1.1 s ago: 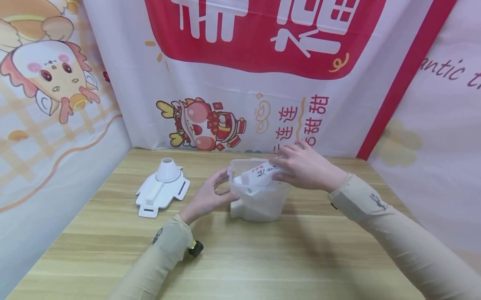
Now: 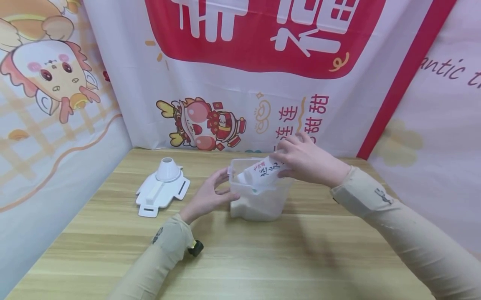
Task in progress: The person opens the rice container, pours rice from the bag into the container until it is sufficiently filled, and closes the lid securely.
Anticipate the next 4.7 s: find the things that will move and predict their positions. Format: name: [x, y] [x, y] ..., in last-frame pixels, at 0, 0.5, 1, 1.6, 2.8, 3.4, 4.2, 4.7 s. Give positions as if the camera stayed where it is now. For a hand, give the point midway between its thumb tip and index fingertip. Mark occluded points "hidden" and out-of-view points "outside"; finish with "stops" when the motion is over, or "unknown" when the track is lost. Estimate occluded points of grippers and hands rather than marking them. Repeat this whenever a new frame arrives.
white rice pouch with spout: [264, 170] [265, 170] [266, 169] [265, 170] [271, 167] [273, 164] [285, 163] [288, 164]
right hand: [270, 168] [271, 168] [272, 167] [271, 166] [277, 164] [280, 165] [289, 165] [295, 168]

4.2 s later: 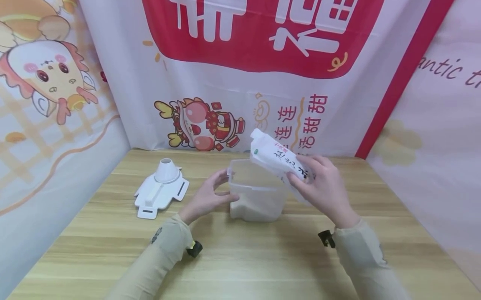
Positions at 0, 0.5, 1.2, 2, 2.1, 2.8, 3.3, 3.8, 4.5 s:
white rice pouch with spout: [284, 163] [290, 163] [311, 164] [348, 168] [352, 168] [354, 171] [360, 176] [361, 181] [357, 186]
right hand: [289, 165] [294, 168] [299, 171] [323, 170] [324, 171] [339, 173] [350, 181] [353, 185] [352, 193]

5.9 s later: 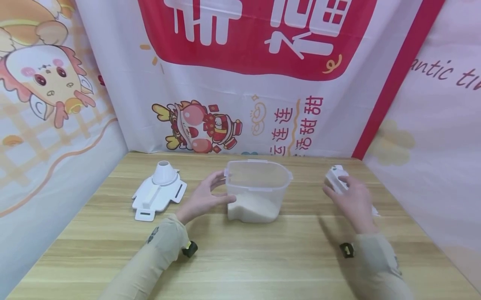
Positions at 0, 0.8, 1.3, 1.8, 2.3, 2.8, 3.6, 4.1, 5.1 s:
left hand: [229, 184] [229, 184] [229, 184] [229, 184] [229, 184] [228, 183] [229, 183] [225, 189] [147, 175]
right hand: [327, 181] [288, 187] [279, 186] [272, 188] stops

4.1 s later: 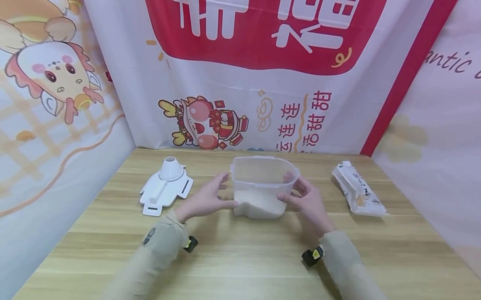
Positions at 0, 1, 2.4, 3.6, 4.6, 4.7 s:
white container lid with cone cup: [166, 186] [166, 186] [168, 186] [166, 185] [168, 175] [169, 174]
left hand: [230, 186] [154, 171] [157, 181] [152, 182] [152, 172] [152, 171]

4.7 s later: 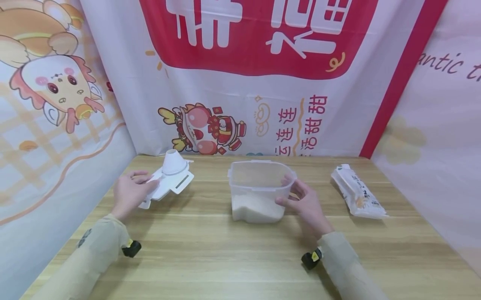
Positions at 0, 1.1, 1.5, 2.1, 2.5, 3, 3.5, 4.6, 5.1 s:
white container lid with cone cup: [167, 179] [175, 168] [183, 162] [199, 152] [215, 150] [239, 151] [257, 161] [265, 171] [264, 174]
left hand: [151, 176] [159, 165] [166, 161] [181, 150] [195, 146] [218, 146] [237, 152] [248, 161] [247, 164]

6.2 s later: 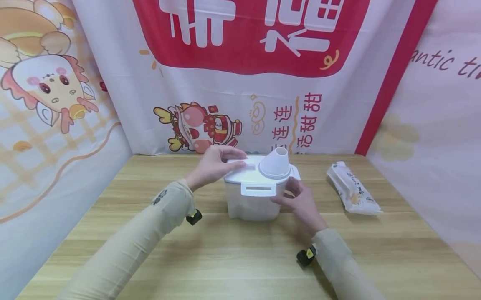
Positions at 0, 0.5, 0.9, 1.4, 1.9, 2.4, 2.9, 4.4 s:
left hand: [243, 160] [242, 161] [242, 160] [240, 156] [218, 145] [208, 156] [210, 161] [210, 174]
right hand: [273, 185] [273, 185] [273, 185] [273, 185] [290, 176] [281, 163] [274, 161] [272, 164]

